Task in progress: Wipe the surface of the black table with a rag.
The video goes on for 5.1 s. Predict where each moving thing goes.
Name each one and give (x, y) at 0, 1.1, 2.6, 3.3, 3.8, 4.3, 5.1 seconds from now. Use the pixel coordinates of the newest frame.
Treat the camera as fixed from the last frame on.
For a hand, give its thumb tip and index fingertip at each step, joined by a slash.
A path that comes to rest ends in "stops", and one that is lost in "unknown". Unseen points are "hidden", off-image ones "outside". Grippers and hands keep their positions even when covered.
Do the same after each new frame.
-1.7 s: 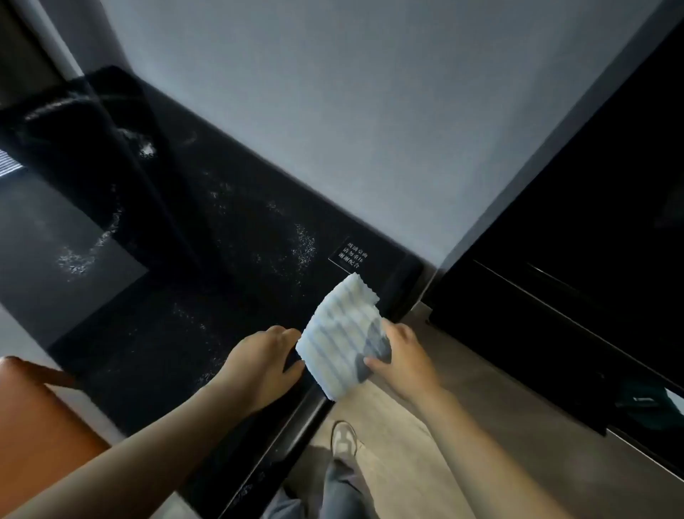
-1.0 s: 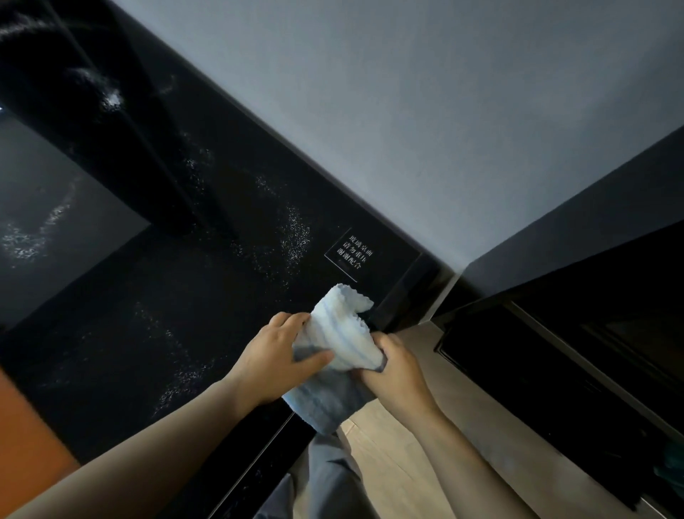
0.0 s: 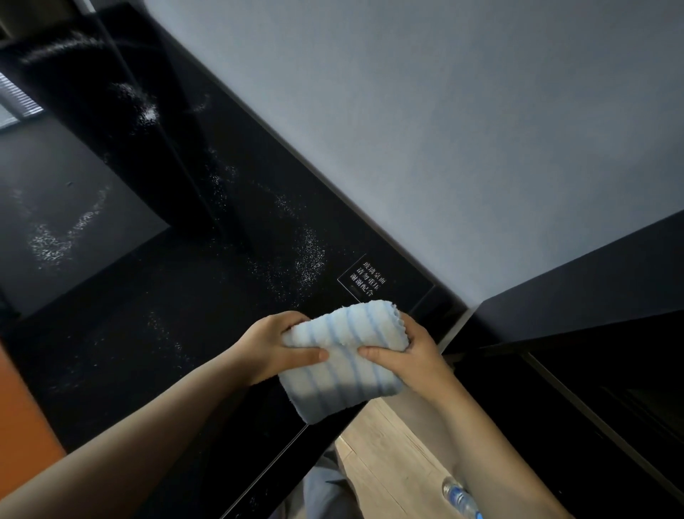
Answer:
light blue striped rag: (343, 357) (433, 289) (411, 317) (389, 339) (374, 351) (338, 387) (270, 459)
left hand: (329, 357)/(317, 335) (312, 330)/(308, 311) (267, 418)/(271, 333) (254, 425)/(271, 331) (253, 426)/(271, 333) (206, 470)/(225, 371) outside/(151, 407)
right hand: (355, 350)/(367, 313) (450, 287)/(457, 280) (387, 317)/(409, 301) (363, 342)/(389, 318) (349, 360)/(374, 334) (309, 395)/(340, 367) (237, 469)/(277, 435)

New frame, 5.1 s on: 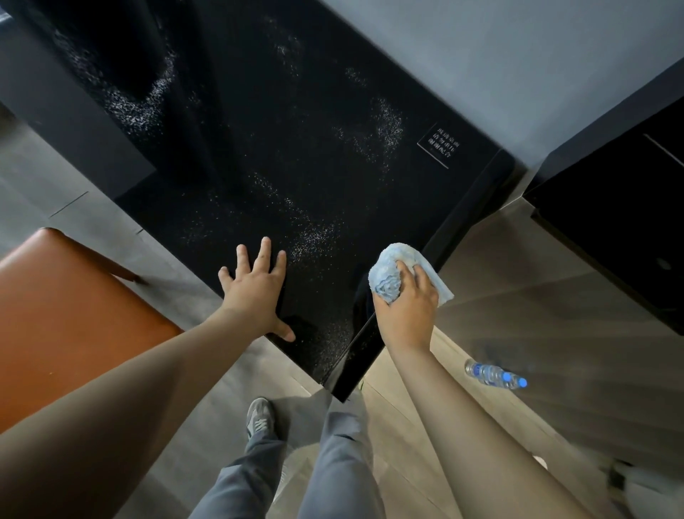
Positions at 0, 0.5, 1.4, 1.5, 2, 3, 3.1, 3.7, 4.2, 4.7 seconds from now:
light blue striped rag: (401, 276) (367, 320) (316, 406) (320, 409) (437, 291) (345, 383) (338, 394) (358, 411) (457, 285) (496, 152)
left hand: (293, 337)/(283, 248) (292, 338)/(281, 248) (292, 338)/(282, 247) (293, 338)/(282, 248) (294, 338)/(282, 247) (293, 340)/(282, 246) (293, 339)/(283, 246) (292, 338)/(280, 248) (313, 285)/(292, 213) (377, 213)/(356, 154)
right hand: (375, 286)/(401, 260) (339, 334)/(369, 302) (302, 413)/(327, 380) (314, 412)/(332, 384) (436, 282)/(445, 264) (333, 386)/(342, 349) (324, 397)/(338, 355) (353, 411)/(356, 388) (457, 269)/(465, 256) (498, 140)/(502, 130)

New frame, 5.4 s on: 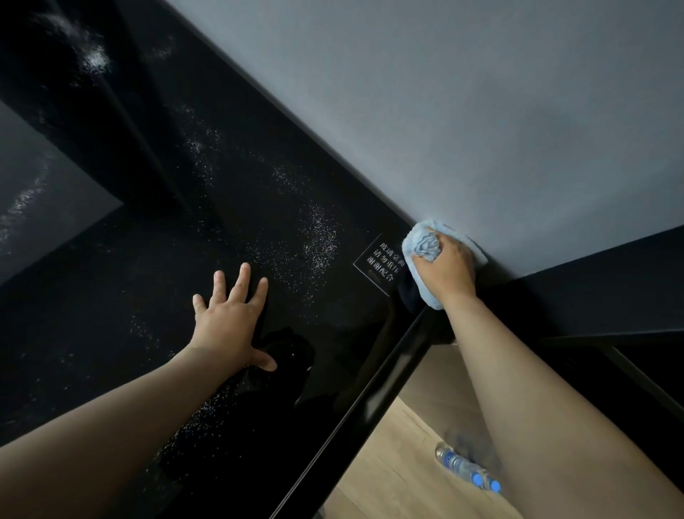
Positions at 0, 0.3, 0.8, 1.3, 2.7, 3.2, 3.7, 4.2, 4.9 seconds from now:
light blue striped rag: (433, 255) (427, 263) (408, 287) (384, 313) (293, 417) (263, 457) (215, 518) outside outside
left hand: (276, 367)/(262, 274) (277, 368)/(263, 274) (277, 368)/(264, 273) (277, 369)/(264, 274) outside/(141, 385) outside/(129, 395) stops
right hand: (425, 251)/(421, 258) (417, 262)/(415, 269) (388, 288)/(397, 274) (361, 325)/(373, 297) (261, 443)/(283, 398) (230, 487)/(254, 437) outside/(207, 497) outside outside

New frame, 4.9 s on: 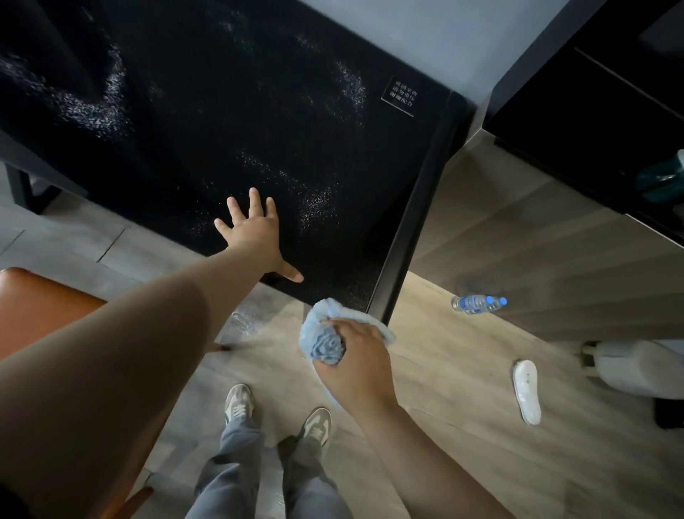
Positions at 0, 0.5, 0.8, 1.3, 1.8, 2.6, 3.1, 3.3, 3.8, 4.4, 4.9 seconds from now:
light blue striped rag: (333, 337) (353, 274) (376, 207) (414, 101) (419, 48) (397, 56) (389, 76) (386, 81) (380, 103) (372, 118) (359, 138)
left hand: (302, 279)/(268, 195) (269, 265)/(260, 209) (265, 212)/(254, 174) (308, 157)/(288, 115) (313, 149)/(294, 80) (311, 156)/(293, 90) (311, 157)/(294, 90) (311, 156)/(294, 90) (310, 156)/(294, 89) (310, 156)/(294, 89) (289, 170)/(275, 110)
right hand: (319, 344)/(320, 338) (346, 265)/(346, 275) (366, 197)/(370, 201) (407, 96)/(410, 100) (415, 43)/(416, 51) (388, 55)/(390, 65) (381, 77)/(384, 84) (378, 82)/(379, 87) (366, 102)/(369, 96) (355, 117)/(360, 110) (341, 141)/(347, 132)

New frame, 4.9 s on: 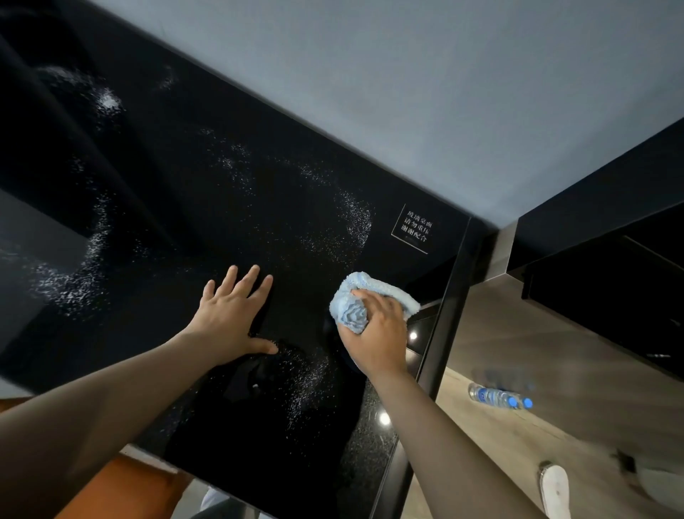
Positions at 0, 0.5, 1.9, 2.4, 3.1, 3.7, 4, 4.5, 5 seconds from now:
light blue striped rag: (363, 306) (351, 332) (306, 441) (286, 498) outside outside (322, 439) (372, 279) (402, 186)
left hand: (281, 348)/(269, 270) (241, 406)/(250, 298) (215, 468)/(212, 351) (214, 468)/(212, 351) (214, 471)/(213, 351) (212, 440)/(210, 358) (216, 393)/(216, 326) (264, 310)/(251, 257) (287, 305)/(257, 225)
right hand: (341, 315)/(351, 291) (325, 346)/(339, 318) (271, 465)/(295, 421) outside/(275, 468) outside (309, 504)/outside (323, 408)/(313, 454) (369, 264)/(363, 276) (398, 177)/(399, 184)

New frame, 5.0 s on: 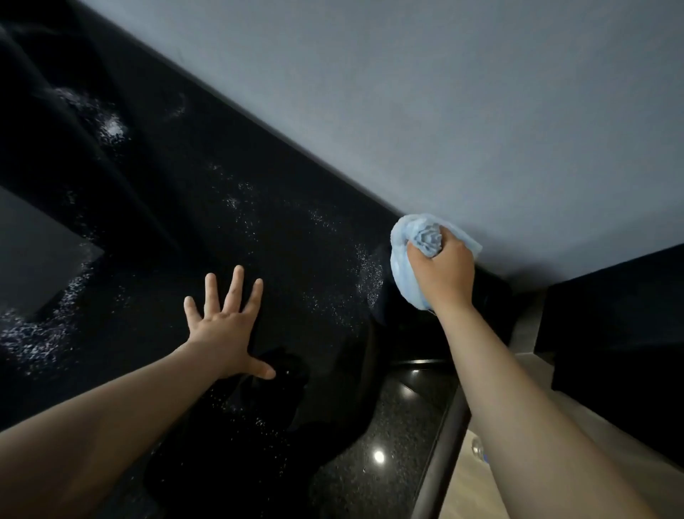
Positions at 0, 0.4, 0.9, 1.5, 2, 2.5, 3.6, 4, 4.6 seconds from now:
light blue striped rag: (423, 251) (412, 228) (407, 236) (395, 263) (380, 293) (369, 319) (320, 417) (299, 458) outside
left hand: (280, 377)/(256, 278) (279, 379)/(257, 278) (279, 380)/(259, 278) (278, 381)/(259, 278) (278, 379)/(259, 279) (277, 378)/(259, 278) (203, 497)/(196, 356) (180, 516)/(177, 379) (177, 515)/(176, 379)
right hand: (419, 240)/(419, 249) (404, 222)/(400, 226) (393, 234)/(400, 243) (382, 262)/(387, 272) (363, 294)/(371, 294) (349, 323)/(353, 303) (291, 428)/(307, 384) (268, 476)/(286, 424) outside/(253, 477)

